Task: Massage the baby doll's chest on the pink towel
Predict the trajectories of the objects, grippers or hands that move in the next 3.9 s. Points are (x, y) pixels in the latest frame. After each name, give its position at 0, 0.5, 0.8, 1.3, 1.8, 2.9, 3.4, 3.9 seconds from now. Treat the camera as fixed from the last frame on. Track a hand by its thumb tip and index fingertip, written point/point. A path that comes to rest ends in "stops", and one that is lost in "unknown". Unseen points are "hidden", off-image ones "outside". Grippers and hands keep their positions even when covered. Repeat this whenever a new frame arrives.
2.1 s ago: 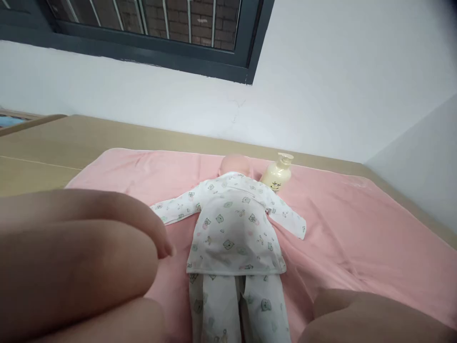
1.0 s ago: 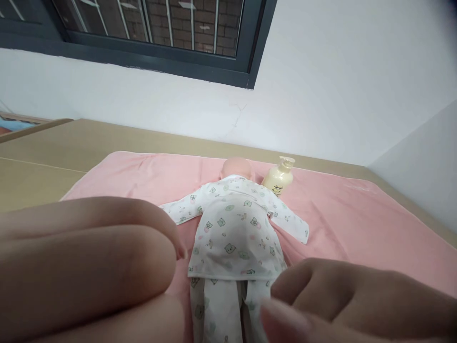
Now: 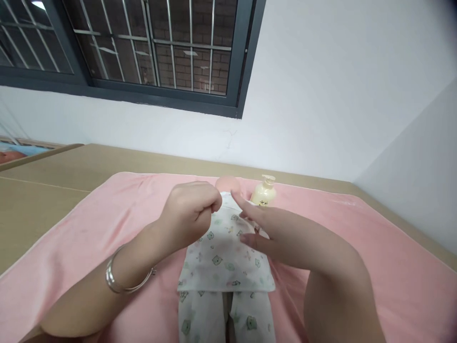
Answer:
left hand: (196, 203)/(209, 218) (237, 185)/(243, 188) (242, 161)/(244, 168) (240, 168)/(250, 170) (238, 176)/(249, 177) (125, 139)/(153, 123) (129, 158)/(161, 127) (171, 164)/(206, 152)
right hand: (245, 236)/(232, 194) (295, 168)/(291, 186) (292, 176)/(301, 187) (276, 176)/(274, 160) (263, 184)/(263, 172) (260, 188)/(267, 172) (259, 190)/(268, 170) (253, 185)/(258, 155)

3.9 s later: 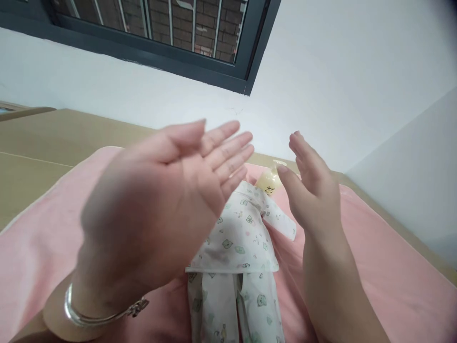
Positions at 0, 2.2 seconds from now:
right hand: (281, 168)/(289, 134) (224, 277)/(225, 185)

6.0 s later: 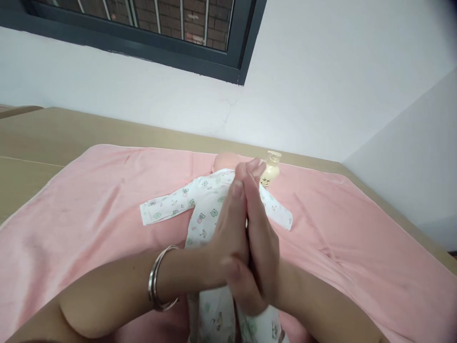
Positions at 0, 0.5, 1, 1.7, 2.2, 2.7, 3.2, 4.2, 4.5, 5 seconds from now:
baby doll in white patterned pajamas: (208, 229) (208, 229) (208, 229) (224, 234) (223, 234) (224, 233) stops
right hand: (223, 247)/(250, 169) (224, 181)/(221, 168) (236, 179)/(237, 185) (228, 189)/(219, 175) (225, 198)/(224, 181) (226, 195)/(230, 179) (229, 189)/(234, 174) (232, 185)/(237, 177) stops

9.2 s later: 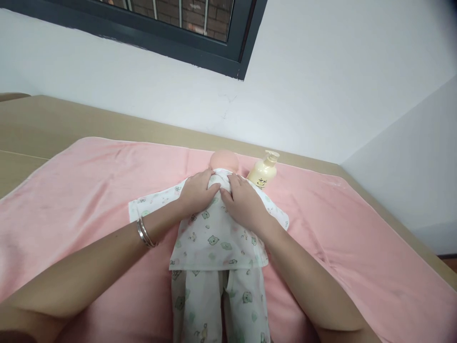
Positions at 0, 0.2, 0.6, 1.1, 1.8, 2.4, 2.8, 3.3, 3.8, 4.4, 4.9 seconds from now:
left hand: (216, 183)/(217, 175) (216, 184)/(219, 178) (215, 186)/(218, 181) (217, 192)/(217, 181) (218, 188)/(215, 178) (216, 183)/(214, 180) (216, 184)/(214, 180) (215, 185)/(214, 181) (215, 186)/(212, 187) (215, 186)/(209, 188) (217, 187)/(213, 178)

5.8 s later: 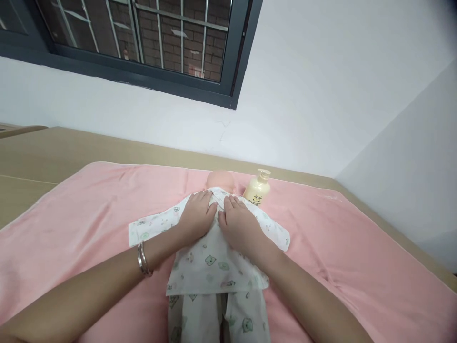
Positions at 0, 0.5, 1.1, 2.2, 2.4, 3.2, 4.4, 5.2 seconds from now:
right hand: (222, 209)/(226, 196) (222, 202)/(223, 193) (223, 203)/(225, 201) (222, 206)/(225, 196) (222, 207)/(225, 199) (223, 205)/(228, 203) stops

